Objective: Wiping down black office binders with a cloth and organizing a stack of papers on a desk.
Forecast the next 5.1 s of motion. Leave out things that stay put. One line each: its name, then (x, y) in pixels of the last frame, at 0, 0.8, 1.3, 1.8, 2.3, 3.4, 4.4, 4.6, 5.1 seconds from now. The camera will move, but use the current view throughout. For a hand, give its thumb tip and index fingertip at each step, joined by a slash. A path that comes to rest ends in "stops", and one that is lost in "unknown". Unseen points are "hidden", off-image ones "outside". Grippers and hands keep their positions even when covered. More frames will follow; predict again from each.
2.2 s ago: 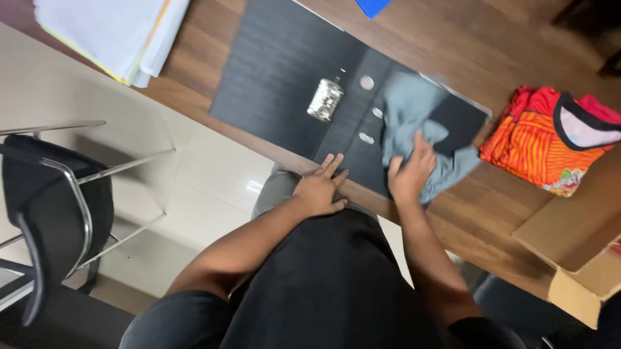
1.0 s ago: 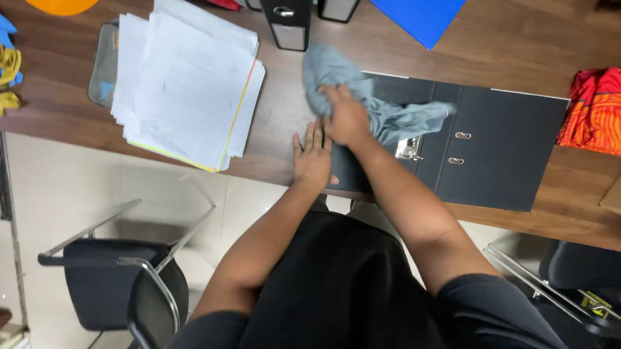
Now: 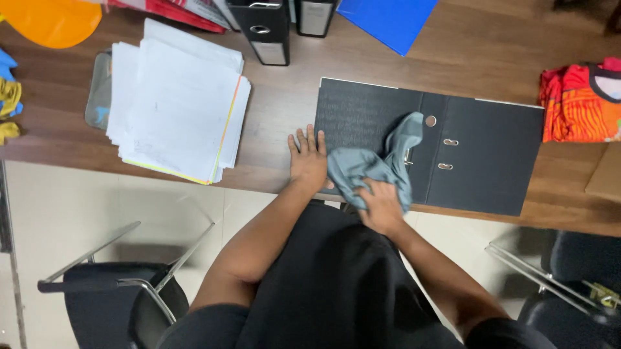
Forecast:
gray-blue cloth: (376, 170) (343, 162) (339, 134) (351, 177) (492, 195) (564, 192) stops
black lever arch binder: (429, 147) (429, 147) (429, 147) (429, 147) (436, 154) (461, 151) (375, 130) (364, 129) (359, 124)
left hand: (331, 185)/(320, 129) (315, 147)/(313, 135) (315, 178)/(306, 153) (317, 186)/(307, 157) (322, 177)/(310, 148) (403, 187)/(376, 153) (305, 136)/(322, 130) (293, 126)/(305, 128) (318, 132)/(294, 121)
right hand: (362, 209)/(356, 192) (321, 193)/(309, 182) (320, 131)/(327, 113) (342, 188)/(343, 170) (507, 196)/(515, 198) (508, 171)/(513, 167) (374, 165)/(398, 129) (367, 162)/(392, 126) (365, 160)/(388, 126)

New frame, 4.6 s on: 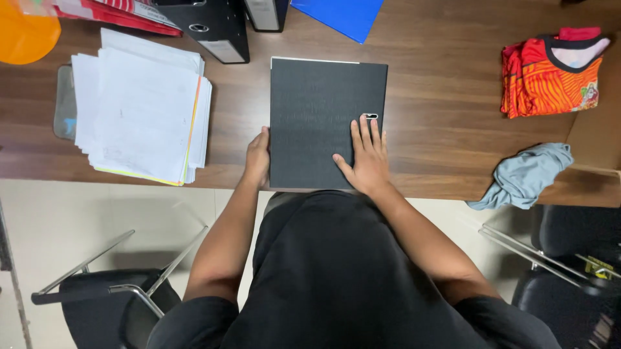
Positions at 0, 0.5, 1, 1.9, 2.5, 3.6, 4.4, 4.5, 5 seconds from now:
black lever arch binder: (326, 124) (323, 122) (337, 133) (459, 44) outside (420, 23) stops
black lever arch binder: hidden hidden hidden hidden outside hidden outside outside (438, 137)
left hand: (265, 128)/(279, 128) (289, 131)/(267, 123) (300, 138)/(279, 130) (508, 127)/(476, 45) (522, 10)/outside outside outside (420, 10)/outside (369, 170)/(374, 115)
right hand: (335, 156)/(356, 120) (334, 155)/(354, 120) (371, 147)/(369, 135) (472, 95)/(445, 88) outside outside (481, 202)/(490, 178) (467, 194)/(474, 177) (464, 176)/(505, 151)

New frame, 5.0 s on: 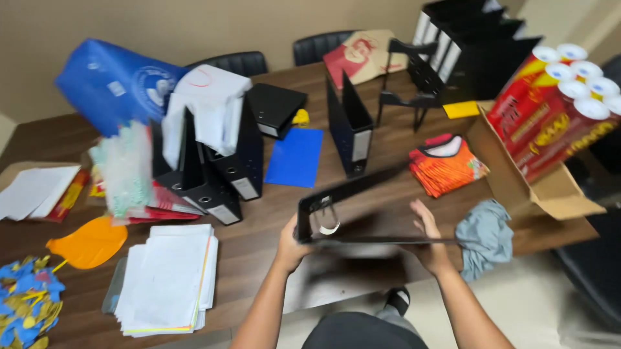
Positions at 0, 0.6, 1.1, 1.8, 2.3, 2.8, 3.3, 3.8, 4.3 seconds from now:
gray-blue cloth: (484, 238) (484, 238) (484, 238) (371, 221) (345, 211) (317, 196) (335, 207) (372, 206) (362, 233)
black lever arch binder: (359, 213) (357, 233) (359, 233) (358, 221) (339, 230) (350, 224) stops
left hand: (320, 248)/(312, 210) (327, 246)/(327, 262) (346, 254)/(316, 234) (340, 249)/(323, 221) (335, 260)/(315, 223) (337, 257)/(314, 225) (336, 257)/(313, 219) (333, 268)/(318, 225) (329, 274)/(318, 226)
right hand: (400, 240)/(409, 210) (394, 240)/(390, 239) (420, 239)/(419, 227) (380, 222)/(381, 214) (355, 216)/(356, 198) (321, 221)/(317, 202) (331, 238)/(333, 213) (363, 225)/(365, 205) (376, 266)/(363, 245)

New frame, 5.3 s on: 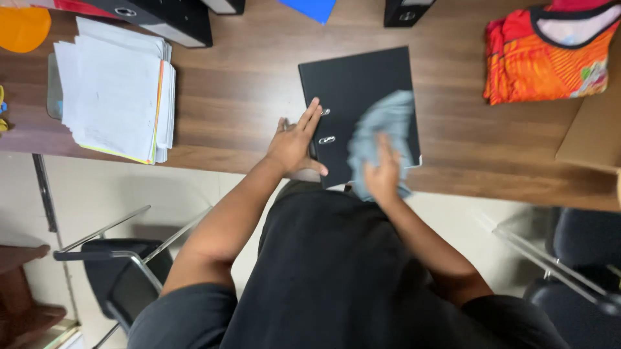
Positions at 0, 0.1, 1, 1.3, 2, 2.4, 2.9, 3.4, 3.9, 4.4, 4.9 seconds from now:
gray-blue cloth: (381, 143) (334, 146) (372, 127) (373, 129) (397, 132) (496, 99) (354, 91) (408, 51) (395, 51) (353, 96) (359, 109)
black lever arch binder: (360, 114) (359, 113) (353, 104) (366, 110) (367, 107) (401, 114) (363, 99) (350, 97) (348, 93) (373, 101) (361, 107)
left hand: (322, 180)/(317, 108) (318, 176)/(316, 110) (318, 132)/(292, 100) (327, 130)/(317, 114) (347, 155)/(329, 138) (346, 176)/(328, 138) (313, 155)/(299, 116) (302, 148)/(292, 105) (301, 143)/(290, 101) (323, 151)/(303, 100) (311, 160)/(275, 126)
right hand: (369, 161)/(380, 136) (346, 175)/(341, 145) (369, 146)/(376, 124) (376, 139)/(378, 126) (400, 144)/(400, 127) (535, 104)/(530, 86) (338, 137)/(325, 90) (399, 73)/(426, 36) (386, 90)/(404, 41) (329, 152)/(325, 78) (333, 163)/(319, 100)

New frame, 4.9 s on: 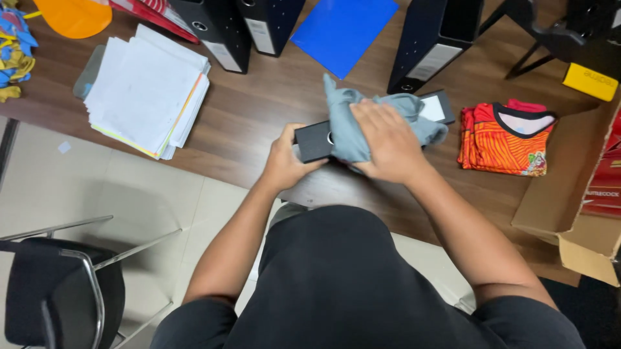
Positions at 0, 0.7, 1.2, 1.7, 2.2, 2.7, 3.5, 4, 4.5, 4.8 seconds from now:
gray-blue cloth: (378, 121) (389, 113) (395, 138) (387, 179) (380, 176) (391, 179) (377, 182) (353, 148) (350, 179) (438, 192)
black lever arch binder: (374, 128) (365, 136) (361, 156) (360, 158) (367, 161) (360, 168) (356, 164) (363, 162) (365, 161) (368, 159)
left hand: (326, 162)/(306, 128) (317, 158)/(303, 125) (308, 164)/(309, 132) (302, 174)/(321, 167) (329, 204)/(324, 157) (324, 207)/(321, 156) (305, 192)/(319, 145) (308, 187)/(316, 161) (304, 181)/(322, 158) (318, 184)/(329, 153)
right hand: (349, 160)/(353, 108) (364, 133)/(382, 99) (396, 134)/(414, 123) (385, 182)/(397, 168) (347, 195)/(371, 168) (394, 154)/(416, 141) (381, 168)/(398, 148) (354, 136)/(364, 113) (362, 190)/(366, 168) (472, 190)/(478, 184)

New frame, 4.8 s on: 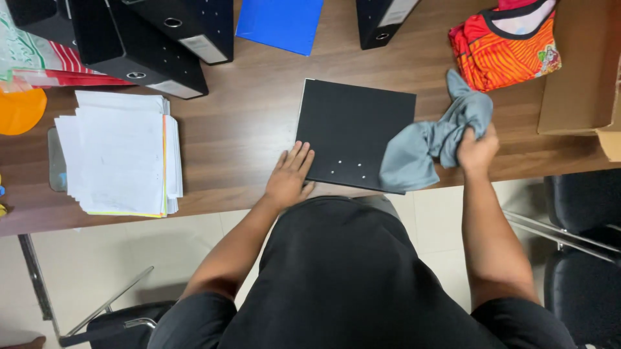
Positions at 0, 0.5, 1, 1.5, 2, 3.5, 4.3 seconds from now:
gray-blue cloth: (437, 141) (454, 123) (437, 132) stops
black lever arch binder: (354, 136) (353, 130) (315, 111) (294, 85) (331, 50) (356, 12) (356, 12)
blue plastic folder: (278, 23) (278, 23) (278, 23) (278, 23) (278, 23) (271, 28) (293, 139)
left hand: (315, 184)/(313, 149) (318, 185)/(327, 154) (305, 199)/(293, 166) (304, 163)/(287, 140) (332, 122)/(322, 94) (316, 109)/(291, 84) (308, 180)/(282, 173)
right hand: (471, 127)/(476, 118) (468, 108)/(499, 85) (387, 137)/(376, 111) (322, 169)/(323, 125) (352, 125)/(359, 113) (381, 180)/(396, 154) (324, 176)/(329, 168)

